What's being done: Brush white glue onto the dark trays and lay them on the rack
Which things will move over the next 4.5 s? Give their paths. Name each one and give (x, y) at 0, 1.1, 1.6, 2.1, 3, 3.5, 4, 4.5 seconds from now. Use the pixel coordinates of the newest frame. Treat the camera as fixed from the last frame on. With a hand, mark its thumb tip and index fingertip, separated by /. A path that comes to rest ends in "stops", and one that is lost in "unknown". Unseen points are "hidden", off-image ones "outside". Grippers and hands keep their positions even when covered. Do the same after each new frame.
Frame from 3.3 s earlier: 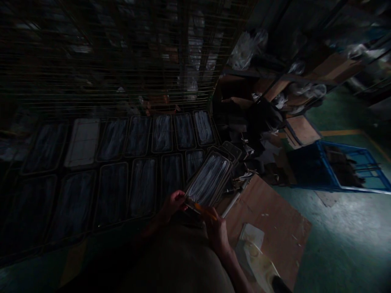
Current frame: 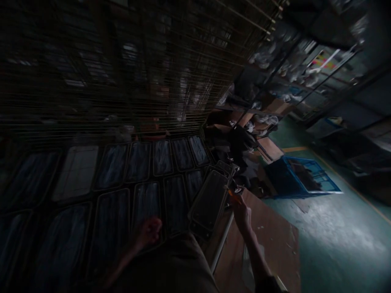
orange-handled glue brush: (233, 195) (227, 193) (213, 226) (222, 191) (225, 181) (227, 175) (227, 188) (219, 200)
left hand: (166, 224)/(161, 225) (198, 211)/(192, 215) stops
right hand: (234, 200)/(232, 195) (229, 199)/(225, 197) (216, 233)/(211, 229) (224, 192)/(221, 190) (230, 181)/(227, 181) (231, 173)/(228, 174) (230, 188)/(227, 187) (222, 206)/(216, 204)

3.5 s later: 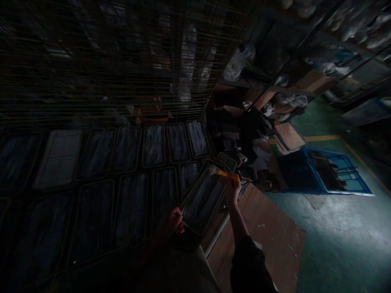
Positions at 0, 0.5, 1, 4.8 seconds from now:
orange-handled glue brush: (225, 174) (223, 192) (210, 205) outside
left hand: (185, 215)/(180, 216) (185, 215)/(179, 217) (185, 215)/(180, 216) (179, 248)/(173, 237)
right hand: (231, 174)/(228, 174) (225, 193)/(224, 189) (213, 214)/(206, 209) outside

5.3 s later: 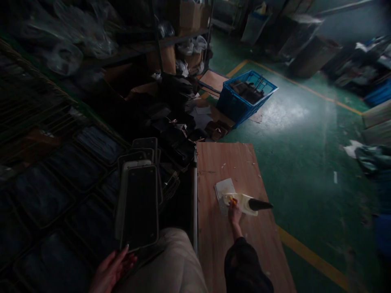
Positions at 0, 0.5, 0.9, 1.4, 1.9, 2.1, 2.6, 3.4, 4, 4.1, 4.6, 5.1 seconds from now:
orange-handled glue brush: (234, 202) (232, 202) (233, 206) (232, 203) (234, 208) (232, 209) (212, 181) (165, 168) (129, 170) (128, 167) (128, 217) (120, 188)
dark rectangular tray: (141, 206) (141, 205) (142, 206) (142, 206) (140, 206) (139, 206) (138, 202) (128, 198) (128, 196) (126, 197) (127, 197) (130, 195)
left hand: (134, 251)/(127, 251) (134, 248)/(128, 248) (134, 249)/(128, 247) (133, 249)/(127, 247) (133, 247)/(125, 246) (128, 244)/(120, 242) (123, 236)/(120, 233) (109, 230)/(106, 229) (109, 230)/(110, 230) (109, 231)/(111, 232) (109, 230)/(114, 231) (112, 231)/(118, 228)
right hand: (232, 201)/(231, 200) (231, 203)/(230, 201) (232, 208)/(230, 206) (231, 200)/(232, 201) (237, 204)/(237, 208) (236, 206)/(238, 210) (212, 185)/(215, 180) (163, 174)/(170, 164) (129, 174)/(126, 169) (128, 172)/(124, 168) (134, 221)/(127, 220) (122, 190)/(121, 188)

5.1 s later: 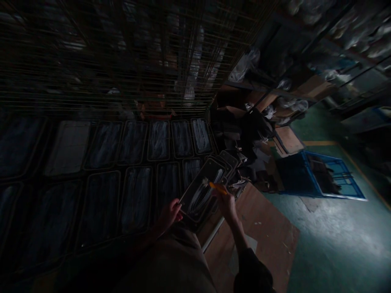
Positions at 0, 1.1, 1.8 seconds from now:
orange-handled glue brush: (216, 187) (204, 187) (221, 175)
right hand: (218, 191)/(214, 186) (205, 191)/(201, 187) (222, 179)/(219, 174)

